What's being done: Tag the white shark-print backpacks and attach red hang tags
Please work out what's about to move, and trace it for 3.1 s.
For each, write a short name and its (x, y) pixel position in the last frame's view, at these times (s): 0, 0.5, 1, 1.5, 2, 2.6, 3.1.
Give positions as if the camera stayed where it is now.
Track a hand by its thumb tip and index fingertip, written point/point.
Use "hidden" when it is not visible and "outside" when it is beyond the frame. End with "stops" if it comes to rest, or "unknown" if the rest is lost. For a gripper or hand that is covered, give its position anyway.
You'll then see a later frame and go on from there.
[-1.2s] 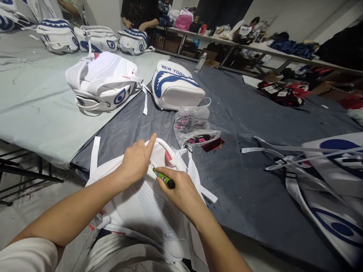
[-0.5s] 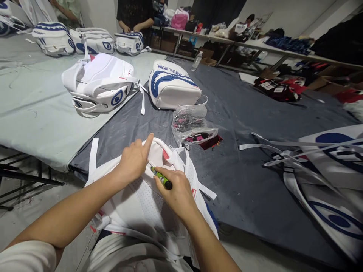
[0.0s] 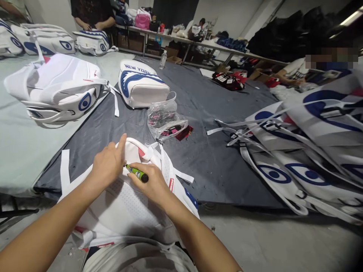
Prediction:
white shark-print backpack: (128, 204) (135, 198) (136, 192) (145, 180) (137, 186) (136, 211) (127, 232)
green and black pen-shaped tool: (137, 173) (157, 155) (169, 143) (177, 136) (179, 143) (183, 162) (166, 213)
left hand: (122, 159)/(123, 137) (122, 157)/(123, 137) (122, 155)/(122, 136) (124, 155)/(122, 136) (123, 154)/(120, 137) (124, 160)/(124, 155) (128, 201)/(135, 200)
right hand: (131, 173)/(128, 169) (172, 142)/(170, 139) (164, 138)/(165, 134) (164, 135)/(164, 135) (162, 137)/(164, 136) (179, 150)/(170, 145) (154, 200)/(141, 195)

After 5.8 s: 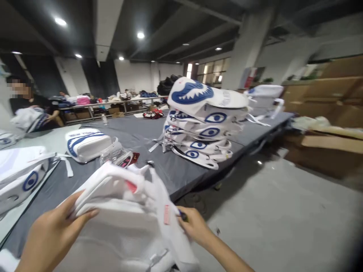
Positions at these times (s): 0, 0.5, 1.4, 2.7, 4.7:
white shark-print backpack: (116, 227) (190, 153) (185, 154) (172, 140) (179, 142)
white shark-print backpack: (88, 145) (88, 145) (88, 145) (88, 149) (110, 217)
green and black pen-shaped tool: (181, 215) (194, 175) (182, 179) hidden hidden
left hand: (88, 205)/(86, 193) (137, 172)/(132, 158) (170, 167)/(161, 153) (89, 157)/(88, 158) (100, 208)/(99, 192)
right hand: (177, 215)/(173, 213) (189, 178)/(187, 170) (180, 178)/(178, 171) (160, 158)/(160, 153) unknown

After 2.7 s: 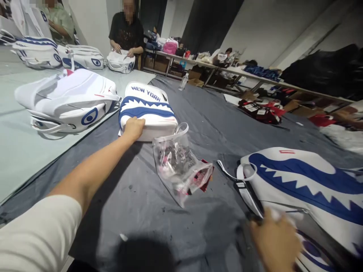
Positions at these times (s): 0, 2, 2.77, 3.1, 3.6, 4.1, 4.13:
white shark-print backpack: (309, 200) (333, 221) stops
white shark-print backpack: (147, 111) (127, 232) (120, 248) (115, 231) (120, 227) stops
left hand: (143, 127)/(142, 126) outside/(125, 237) outside outside/(159, 255) (162, 227)/(150, 196) (164, 252)/(151, 223) (162, 250)/(149, 220)

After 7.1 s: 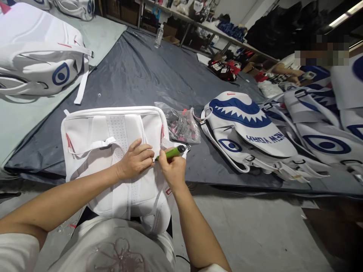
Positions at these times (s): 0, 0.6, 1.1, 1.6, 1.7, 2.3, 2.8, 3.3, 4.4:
white shark-print backpack: (116, 162) (118, 162) (118, 162) (118, 164) (118, 162) (124, 168) (125, 195) (126, 197) (127, 183)
green and black pen-shaped tool: (172, 153) (169, 151) (173, 153) (173, 153) (173, 153) (177, 159) (171, 209) (140, 195) (148, 143)
left hand: (155, 161)/(150, 163) (154, 160)/(150, 162) (156, 162)/(152, 161) (156, 161)/(151, 161) (156, 161)/(150, 161) (148, 153)/(147, 148) (139, 183)/(129, 173) (128, 149)/(143, 120) (134, 146)/(144, 122)
right hand: (161, 151)/(162, 157) (158, 150)/(160, 156) (163, 151)/(163, 155) (162, 150)/(162, 156) (163, 150)/(162, 155) (167, 157)/(167, 152) (151, 197)/(156, 202) (133, 187)/(130, 184) (136, 149)/(146, 134)

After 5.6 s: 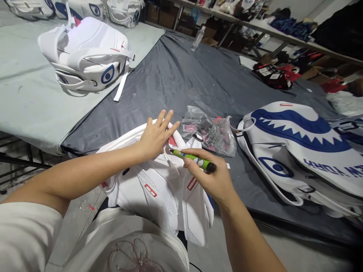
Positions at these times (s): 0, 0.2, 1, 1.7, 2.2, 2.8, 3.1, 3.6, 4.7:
white shark-print backpack: (156, 181) (155, 182) (155, 181) (152, 180) (153, 179) (152, 197) (148, 197) (145, 193) (145, 185)
green and black pen-shaped tool: (194, 159) (177, 161) (174, 161) (173, 163) (174, 163) (165, 176) (146, 170) (151, 160) (145, 120)
left hand: (163, 148)/(178, 122) (162, 145)/(178, 122) (163, 140)/(177, 122) (163, 140)/(177, 122) (163, 140)/(177, 122) (139, 152)/(168, 122) (120, 152)/(137, 116) (126, 141)/(138, 113) (125, 141)/(137, 114)
right hand: (180, 158)/(176, 153) (173, 164)/(166, 158) (171, 163)/(163, 158) (171, 165)/(163, 157) (171, 165)/(163, 157) (157, 175)/(151, 168) (139, 171)/(136, 163) (148, 160)/(140, 150) (137, 141)/(137, 120)

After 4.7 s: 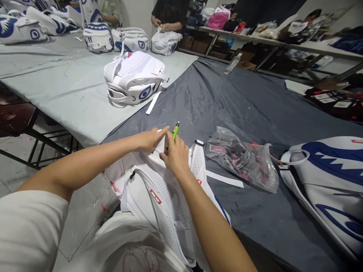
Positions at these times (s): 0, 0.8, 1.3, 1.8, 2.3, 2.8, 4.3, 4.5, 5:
green and black pen-shaped tool: (174, 134) (180, 149) (166, 161) (165, 162) (165, 162) (160, 156) (161, 159) (159, 160) (160, 157)
right hand: (163, 152)/(167, 133) (172, 154)/(172, 140) (164, 161)/(159, 154) (163, 163)/(158, 156) (163, 163)/(158, 158) (163, 162)/(159, 159) (161, 162)/(157, 154) (161, 161)/(157, 153) (162, 162)/(158, 157)

